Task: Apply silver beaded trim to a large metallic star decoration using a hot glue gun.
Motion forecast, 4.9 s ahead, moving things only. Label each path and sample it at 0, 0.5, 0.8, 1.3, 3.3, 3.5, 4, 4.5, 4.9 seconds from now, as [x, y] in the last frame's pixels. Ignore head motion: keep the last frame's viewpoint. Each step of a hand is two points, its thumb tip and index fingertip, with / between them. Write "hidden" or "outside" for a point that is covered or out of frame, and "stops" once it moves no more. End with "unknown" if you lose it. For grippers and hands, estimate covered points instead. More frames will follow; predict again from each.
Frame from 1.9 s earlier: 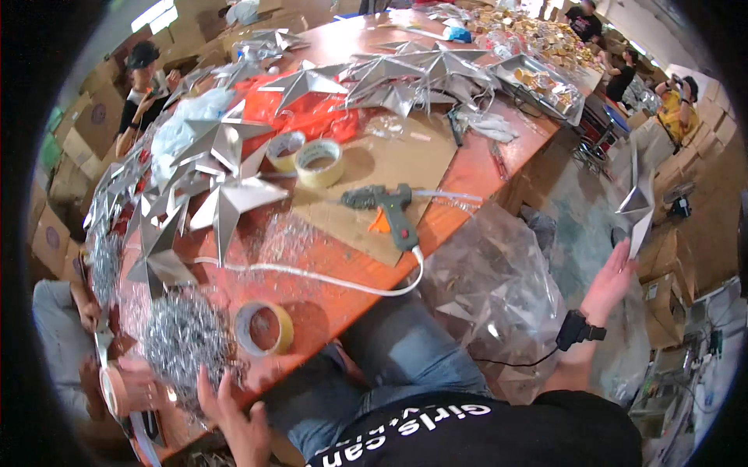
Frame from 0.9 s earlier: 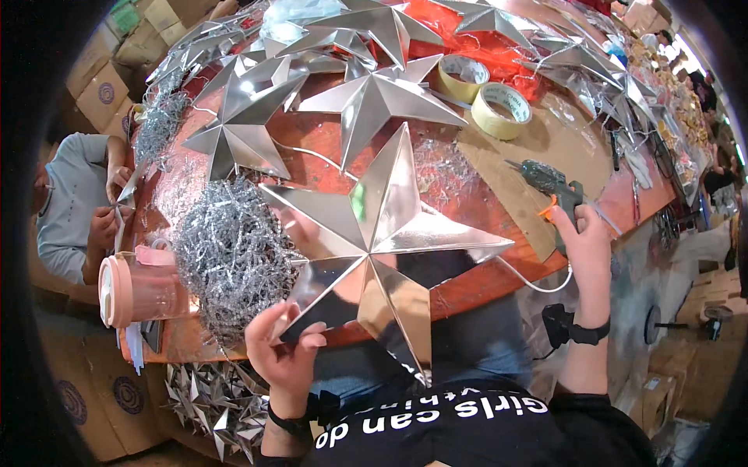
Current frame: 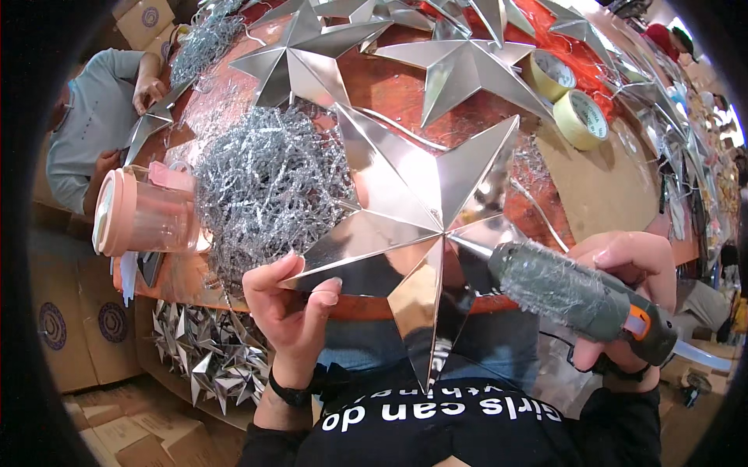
large shiny silver star: [444, 233] [447, 233] [449, 231] [451, 223] [461, 243] stops
dark green hot glue gun: [579, 299] [563, 319] [560, 340] [542, 380] [613, 194] stops
silver beaded trim strand: hidden hidden hidden hidden hidden hidden [561, 301] [538, 284] [511, 301]
right hand: [552, 384]/[603, 256] [555, 409]/[567, 298] [551, 415]/[561, 318] [540, 425]/[563, 364] unknown

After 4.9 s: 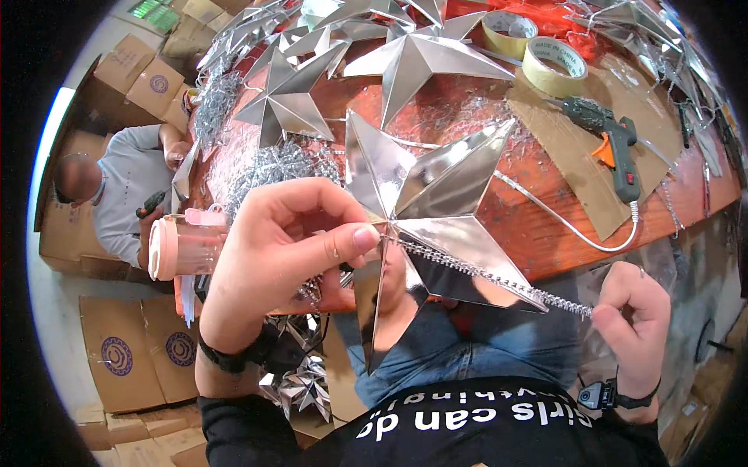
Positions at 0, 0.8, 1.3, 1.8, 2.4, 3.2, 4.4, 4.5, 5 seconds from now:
large shiny silver star: [393, 223] [393, 223] [393, 223] [393, 223] [393, 223] [402, 209] [392, 207] [388, 206] [389, 213]
dark green hot glue gun: [609, 134] [609, 134] [609, 134] [609, 134] [609, 134] [717, 139] [521, 371] [536, 393] [647, 232]
silver beaded trim strand: [485, 276] [485, 269] [491, 277] [488, 274] [437, 173] stops
left hand: [364, 235]/[360, 231] [385, 217]/[364, 214] [383, 221]/[357, 217] [383, 221]/[357, 217] [315, 229]/[316, 169] [357, 312]/[296, 254] [262, 334]/[271, 250] [262, 335]/[270, 248] [321, 389]/[327, 300]
right hand: [592, 311]/[602, 319] [585, 324]/[599, 328] [569, 331]/[586, 336] [561, 332]/[580, 335] [618, 207]/[636, 203] [702, 230]/[680, 123] [533, 398]/[583, 327] [540, 425]/[591, 349] [690, 239]/[654, 210]

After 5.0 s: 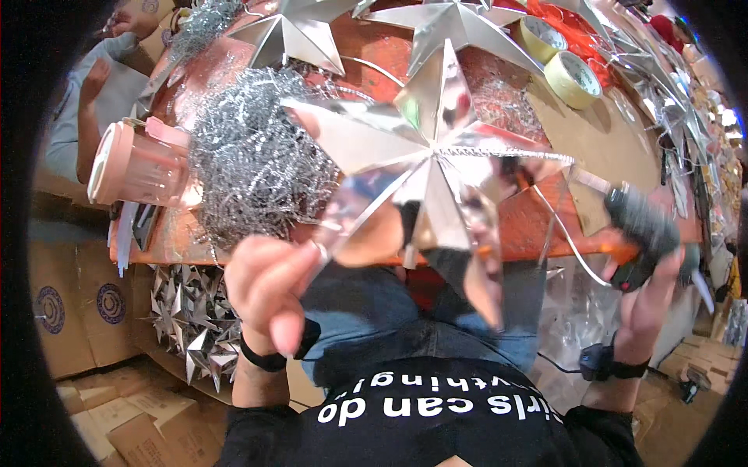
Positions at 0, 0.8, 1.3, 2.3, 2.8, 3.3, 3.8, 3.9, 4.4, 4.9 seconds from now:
large shiny silver star: [434, 149] [439, 157] [439, 157] [439, 157] [439, 157] [426, 162] [420, 159] [421, 159] [432, 174] [441, 178]
dark green hot glue gun: [645, 231] [628, 163] [628, 163] [628, 163] [628, 163] [628, 163] [634, 170] [666, 174] [683, 201] [569, 245]
small bunch of silver trim strands: hidden [220, 168] outside outside [687, 63] [545, 132] stops
left hand: [299, 362]/[307, 248] [169, 140]/[172, 151] unknown
right hand: [674, 247]/[642, 220] [678, 174]/[665, 203] unknown

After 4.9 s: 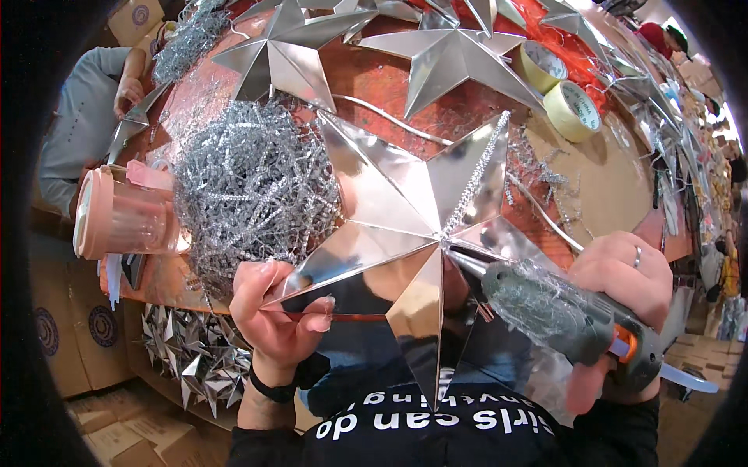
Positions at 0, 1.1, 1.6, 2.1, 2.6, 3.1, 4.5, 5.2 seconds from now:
large shiny silver star: [442, 238] [442, 203] [396, 214] [384, 225] [434, 234] stops
dark green hot glue gun: [567, 315] [528, 436] [641, 228] [637, 215] stops
silver beaded trim strand: hidden hidden hidden hidden [637, 204] [653, 152] [524, 238] [526, 242]
left hand: [338, 317]/[258, 262] [318, 301]/[255, 239] [306, 296]/[270, 267] [332, 358]/[294, 297] [588, 206]/[609, 90] [605, 128]/[575, 119] [405, 236]/[389, 234] [419, 228]/[386, 241]
right hand: [545, 425]/[580, 294] [547, 411]/[555, 392] [667, 231]/[636, 224] [592, 233]/[599, 226] [669, 179]/[662, 170] [696, 167]/[676, 168] [604, 232]/[596, 245] [610, 235]/[604, 249]

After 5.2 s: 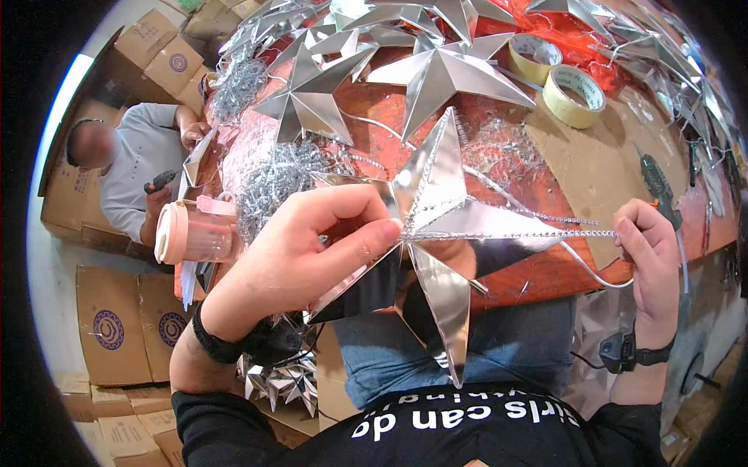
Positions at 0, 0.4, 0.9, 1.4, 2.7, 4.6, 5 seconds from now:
silver beaded trim strand: [505, 236] [510, 235] [501, 235] [506, 235] [488, 233] [493, 193] [493, 193]
silver beaded trim strand: hidden hidden hidden hidden hidden [458, 204] [479, 258]
left hand: [391, 231]/[374, 243] [409, 232]/[369, 248] [396, 224]/[375, 240] [398, 233]/[374, 245] [388, 225]/[372, 241] [335, 233]/[344, 211] [375, 282]/[378, 271]
right hand: [619, 221]/[617, 237] [610, 222]/[613, 238] [615, 220]/[614, 233] [617, 220]/[618, 230] [595, 230]/[600, 231] [579, 248]/[561, 256] [575, 278]/[574, 283]

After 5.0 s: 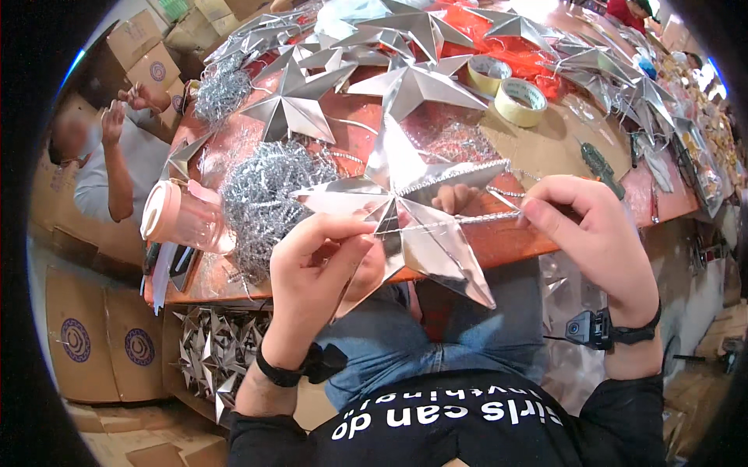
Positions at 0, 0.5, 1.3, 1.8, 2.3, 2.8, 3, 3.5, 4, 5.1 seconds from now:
dark green hot glue gun: [602, 169] [602, 169] [602, 169] [602, 169] [602, 169] [605, 170] [664, 174] [524, 205] [479, 212] [508, 319]
silver beaded trim strand: [450, 222] [450, 269] [449, 261] [444, 261] [459, 239] stops
left hand: [363, 243]/[367, 231] [368, 213]/[379, 186] [393, 196]/[398, 155] [392, 195]/[396, 149] [328, 162]/[341, 145] [370, 322]/[347, 284] [338, 262]/[301, 224] [348, 284]/[297, 239] [306, 298]/[272, 245] [271, 289]/[277, 253]
right hand: [531, 211]/[531, 220] [535, 316]/[546, 313] [515, 323]/[526, 326] [511, 315]/[521, 319] [560, 257]/[563, 249] [606, 183]/[612, 192] [650, 187]/[644, 165] [537, 290]/[542, 209] [501, 308]/[523, 213] [535, 391]/[541, 294]

